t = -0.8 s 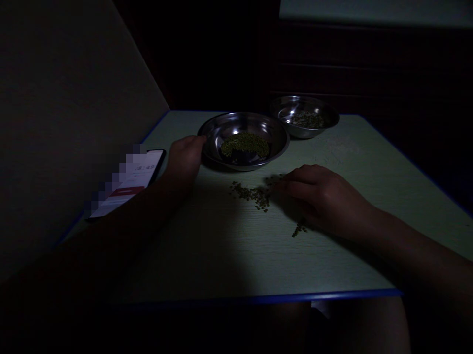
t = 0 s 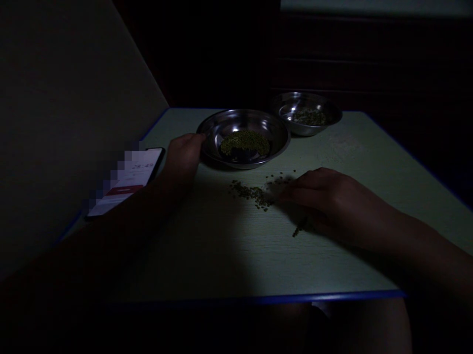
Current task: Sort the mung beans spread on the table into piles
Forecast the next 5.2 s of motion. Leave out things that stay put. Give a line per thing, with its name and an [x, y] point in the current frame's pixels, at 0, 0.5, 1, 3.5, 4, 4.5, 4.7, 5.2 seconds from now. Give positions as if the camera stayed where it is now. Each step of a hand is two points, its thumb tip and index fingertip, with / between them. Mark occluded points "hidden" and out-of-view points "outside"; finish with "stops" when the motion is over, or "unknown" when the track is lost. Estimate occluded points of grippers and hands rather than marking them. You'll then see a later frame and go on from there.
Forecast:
right hand: [297, 202]/[275, 203] [292, 202]/[274, 199] [294, 205]/[278, 206] [292, 202]/[270, 204] [288, 196]/[266, 196] [288, 198]/[265, 199] [288, 198]/[265, 199] [279, 199]/[261, 197]

